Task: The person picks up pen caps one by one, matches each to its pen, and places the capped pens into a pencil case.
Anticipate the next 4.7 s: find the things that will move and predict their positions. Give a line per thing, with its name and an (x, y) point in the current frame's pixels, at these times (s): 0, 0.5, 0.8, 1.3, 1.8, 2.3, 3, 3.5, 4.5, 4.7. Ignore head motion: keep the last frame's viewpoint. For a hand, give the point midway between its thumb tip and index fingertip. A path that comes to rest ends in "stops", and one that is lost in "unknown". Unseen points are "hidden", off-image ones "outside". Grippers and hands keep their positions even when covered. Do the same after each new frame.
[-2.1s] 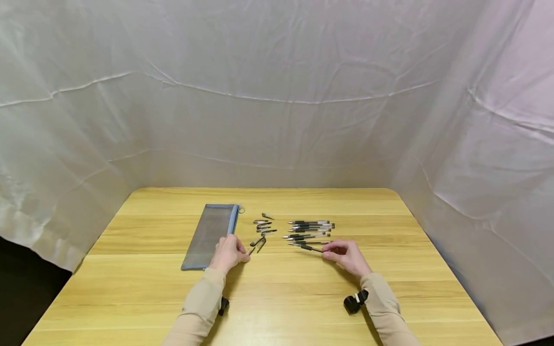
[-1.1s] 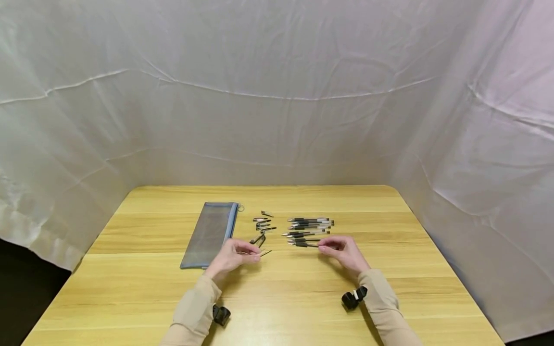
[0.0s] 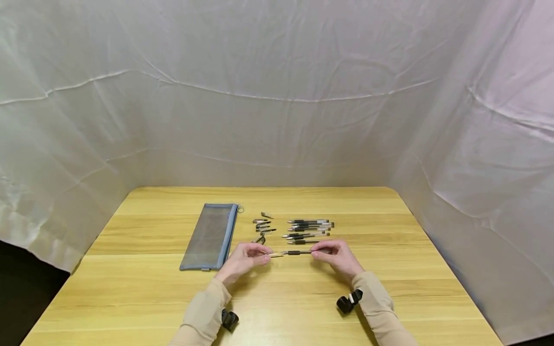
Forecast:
black gel pen: (306, 252) (306, 252) (306, 253) (305, 253) (306, 252) (303, 254) (300, 256) (299, 257) (296, 258) (294, 259)

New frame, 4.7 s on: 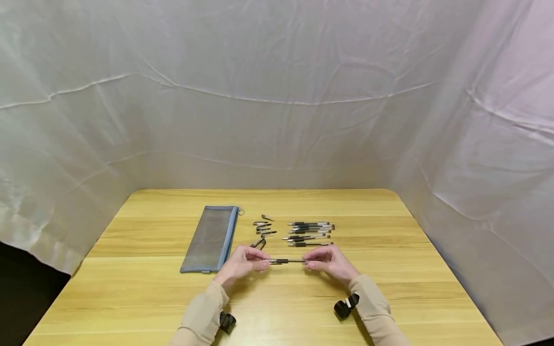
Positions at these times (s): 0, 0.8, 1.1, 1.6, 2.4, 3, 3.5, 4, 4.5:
black gel pen: (294, 261) (292, 268) stops
clear pen cap with black clip: (273, 261) (271, 269) stops
left hand: (271, 262) (268, 272) (267, 273) (266, 274) (263, 262) (259, 253) stops
right hand: (307, 262) (314, 270) (313, 272) (313, 273) (319, 258) (330, 239) (331, 240) (329, 242) (328, 245)

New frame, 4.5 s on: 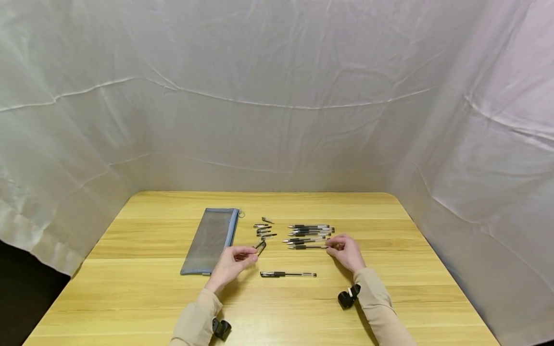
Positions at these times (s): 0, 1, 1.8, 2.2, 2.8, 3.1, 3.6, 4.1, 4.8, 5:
clear pen cap with black clip: (258, 245) (258, 245) (257, 247) (259, 250) (262, 254) (262, 255) (262, 254) (262, 251) (261, 254) (267, 253)
left hand: (259, 256) (257, 252) (266, 250) (266, 252) (264, 254) (260, 253) (271, 255) (265, 259) (262, 256) (268, 253)

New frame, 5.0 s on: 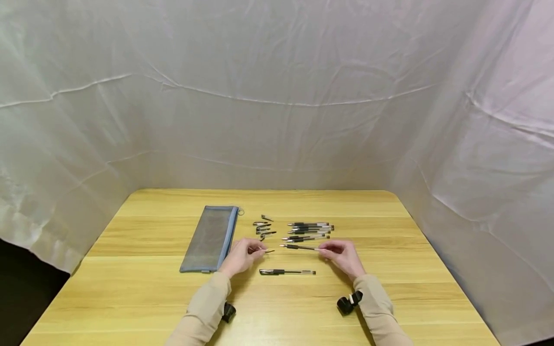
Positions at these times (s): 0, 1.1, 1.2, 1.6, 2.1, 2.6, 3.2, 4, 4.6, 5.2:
black gel pen: (305, 248) (299, 250) (299, 250) (298, 250) (296, 252) (294, 254) (293, 252) (290, 256) (290, 263) (290, 264)
clear pen cap with black clip: (267, 251) (272, 250) (272, 250) (273, 251) (274, 252) (274, 255) (271, 253) (268, 255) (268, 263) (268, 264)
left hand: (267, 252) (271, 252) (271, 252) (272, 251) (274, 253) (274, 256) (272, 255) (267, 255) (267, 264) (267, 265)
right hand: (321, 250) (315, 252) (315, 252) (314, 252) (312, 253) (312, 254) (308, 251) (308, 257) (310, 264) (310, 266)

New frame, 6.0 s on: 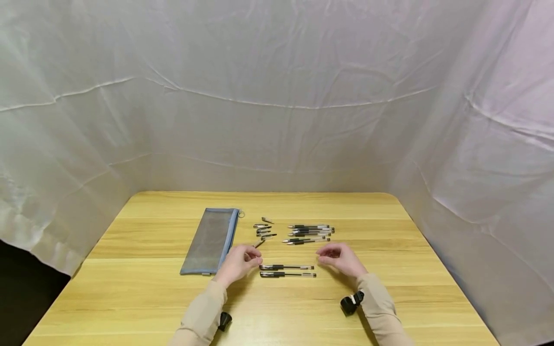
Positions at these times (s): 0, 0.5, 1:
right hand: (319, 257) (326, 238) (322, 239)

